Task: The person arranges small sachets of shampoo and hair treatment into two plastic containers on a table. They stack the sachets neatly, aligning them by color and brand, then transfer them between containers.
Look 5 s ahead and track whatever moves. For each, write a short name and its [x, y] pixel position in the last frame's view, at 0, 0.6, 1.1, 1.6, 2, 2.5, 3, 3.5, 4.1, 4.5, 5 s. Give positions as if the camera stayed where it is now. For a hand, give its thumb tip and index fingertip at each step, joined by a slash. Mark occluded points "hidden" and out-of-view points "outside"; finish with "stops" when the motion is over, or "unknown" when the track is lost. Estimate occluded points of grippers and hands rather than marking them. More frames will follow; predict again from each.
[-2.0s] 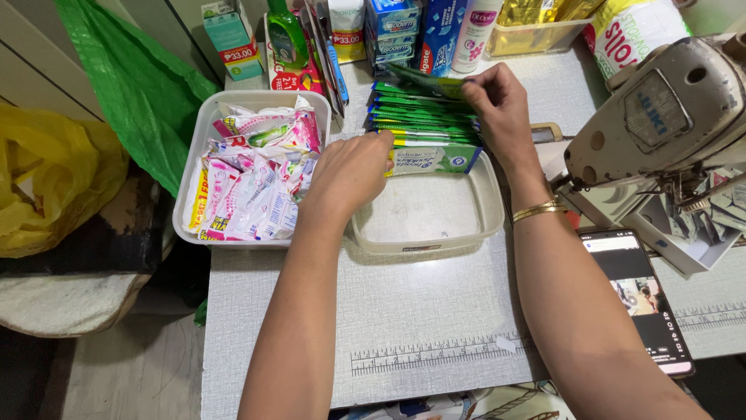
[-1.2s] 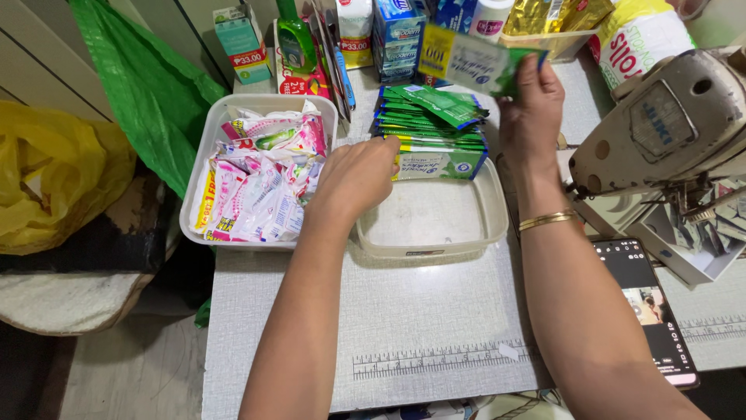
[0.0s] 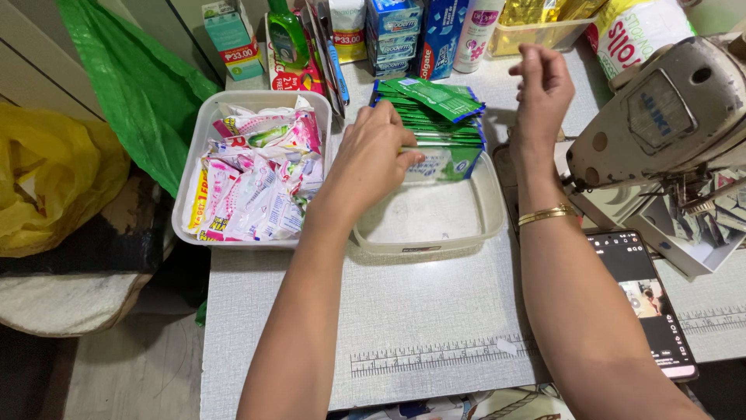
green Head & Shoulders sachet: [436, 97] [428, 97] [425, 98] [429, 84] [453, 67] [456, 71] [429, 173] [424, 161] [419, 163] [426, 160] [426, 160]
left hand: [423, 160]/[416, 147] [407, 182]/[397, 149] [395, 170]/[406, 128] [392, 165]/[392, 146] [373, 162]/[386, 144] [385, 164]/[384, 152] [378, 160]/[380, 132] [381, 153]/[386, 125] [370, 167]/[381, 144] [371, 172]/[381, 149] [375, 175]/[384, 148]
right hand: [528, 50]/[518, 48] [431, 129]/[436, 83] [429, 140]/[434, 82] [452, 90]/[446, 80] [489, 59]/[483, 53] [486, 76]/[478, 64] [451, 151]/[447, 146] [448, 141]/[452, 132] [444, 166]/[457, 151] [451, 133]/[457, 117] [469, 101]/[471, 75]

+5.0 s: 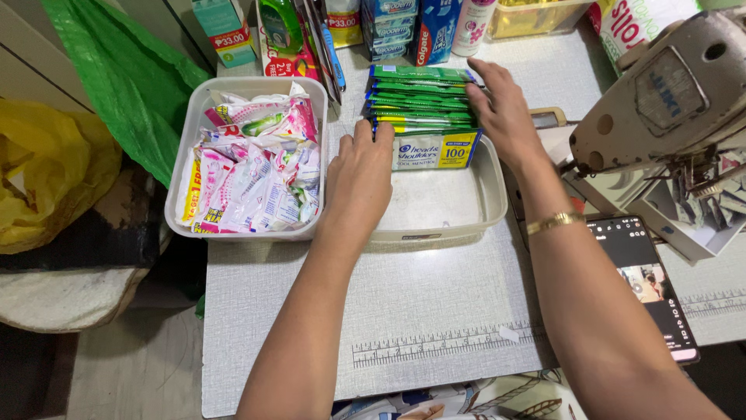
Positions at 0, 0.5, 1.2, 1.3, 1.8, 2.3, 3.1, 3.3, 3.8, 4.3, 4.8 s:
green Head & Shoulders sachet: [422, 72] [425, 77] [472, 37] [462, 46] [448, 104] [432, 138] [442, 144] [452, 148] stops
green Head & Shoulders sachet: hidden hidden hidden hidden hidden hidden hidden hidden hidden [426, 67] [467, 69]
left hand: [372, 165]/[381, 137] [409, 157]/[390, 140] [389, 161]/[378, 141] [387, 158]/[375, 139] [391, 148]/[378, 119] [383, 159]/[383, 117] [377, 160]/[386, 131] stops
right hand: [469, 86]/[470, 59] [463, 95]/[467, 81] [521, 59]/[513, 53] [512, 69]/[502, 71] [495, 101]/[484, 88] [475, 128]/[469, 122] [466, 133]/[460, 112] [471, 105]/[467, 95] [476, 89]/[478, 68] [476, 93]/[470, 61] [503, 69]/[499, 65]

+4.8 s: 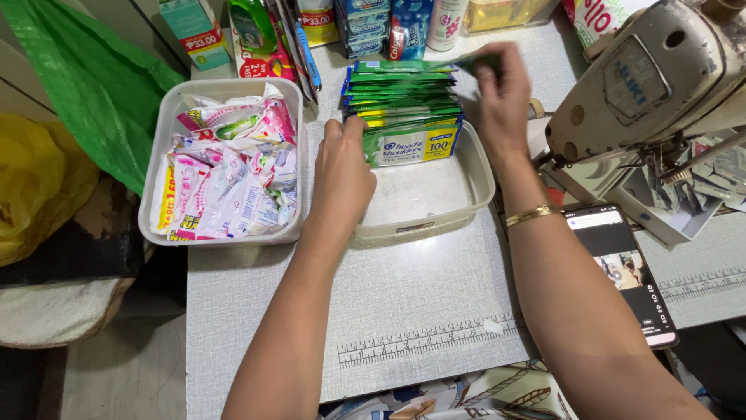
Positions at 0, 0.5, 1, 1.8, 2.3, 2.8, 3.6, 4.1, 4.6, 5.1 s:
green Head & Shoulders sachet: [441, 64] [406, 141] [406, 145] [408, 155] [404, 148] [403, 151] [403, 160] hidden hidden hidden
green Head & Shoulders sachet: hidden hidden hidden hidden [395, 68] [415, 66] [403, 120] [402, 163] [399, 167] [404, 156]
left hand: [355, 165]/[362, 126] [375, 162]/[359, 127] [353, 146]/[366, 123] [343, 164]/[361, 129] [366, 157]/[363, 128] [372, 142]/[368, 131] [372, 137]/[355, 105] [378, 168]/[365, 151] [357, 174]/[355, 123] [355, 167]/[354, 127]
right hand: [476, 63]/[472, 59] [424, 125]/[430, 120] [419, 127]/[433, 115] [453, 75]/[450, 80] [439, 85]/[438, 72] [460, 75]/[458, 66] [458, 102]/[451, 86] [437, 150]/[448, 132] [425, 180]/[408, 118] [447, 58]/[447, 48]

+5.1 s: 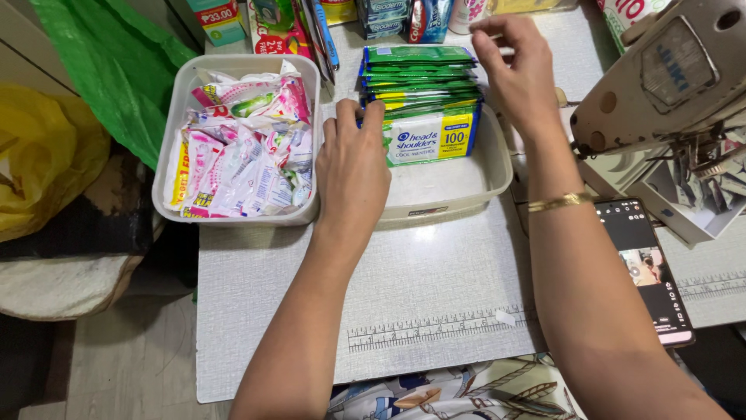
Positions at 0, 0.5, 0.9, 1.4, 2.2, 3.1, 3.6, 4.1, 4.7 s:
green Head & Shoulders sachet: [424, 138] [421, 136] [421, 133] [423, 135] [442, 143] hidden hidden hidden hidden
green Head & Shoulders sachet: [417, 54] [415, 51] [416, 47] [421, 50] [422, 136] [423, 154] [418, 139] [418, 152] [418, 152]
left hand: [373, 147]/[375, 104] [389, 138]/[371, 97] [391, 131]/[378, 106] [393, 131]/[379, 105] [387, 124]/[375, 96] [396, 150]/[380, 103] [398, 151]/[378, 104] [383, 155]/[378, 103] [382, 156]/[376, 105]
right hand: [475, 35]/[475, 25] [463, 59]/[464, 50] [462, 64]/[458, 49] [468, 53]/[470, 54] [468, 80]/[465, 85] [467, 130]/[472, 121] [445, 154]/[446, 86] [456, 51]/[465, 36] [458, 50]/[447, 47]

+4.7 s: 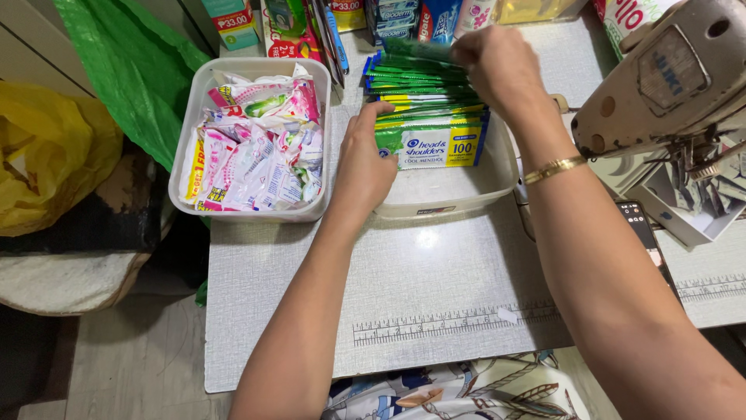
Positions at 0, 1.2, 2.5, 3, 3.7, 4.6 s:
green Head & Shoulders sachet: [429, 51] [432, 134] [425, 146] stops
green Head & Shoulders sachet: hidden [429, 58] [429, 58] [413, 60] [437, 22] [464, 9]
left hand: [393, 157]/[388, 108] [369, 111]/[382, 108] [389, 161]/[396, 110] stops
right hand: [468, 57]/[457, 54] [464, 124]/[464, 122] [437, 157]/[461, 118] [424, 80]/[432, 59] [494, 20]/[490, 11] [486, 23]/[489, 10]

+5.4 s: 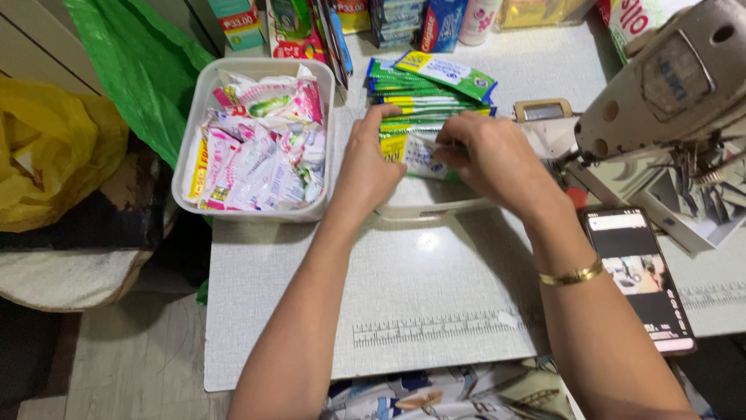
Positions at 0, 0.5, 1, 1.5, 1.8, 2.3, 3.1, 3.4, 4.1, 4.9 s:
green Head & Shoulders sachet: [446, 73] [446, 73] [444, 72] [440, 62] [467, 25] [481, 126] [435, 160] [433, 163] [432, 152] [436, 154]
left hand: [403, 165]/[395, 110] [398, 171]/[398, 111] [391, 168]/[398, 111] [388, 168]/[395, 111] [387, 166]/[395, 112] [389, 168]/[395, 113] [396, 175]/[395, 115] [398, 177]/[401, 113] [395, 170]/[399, 111] [394, 172]/[398, 111]
right hand: [437, 156]/[444, 143] [454, 166]/[437, 99] [460, 91]/[471, 67] [471, 75]/[465, 63] [502, 32]/[497, 16] [528, 131]/[509, 113] [478, 156]/[471, 146] [467, 161]/[467, 141] [467, 154]/[481, 116] [417, 99]/[419, 67]

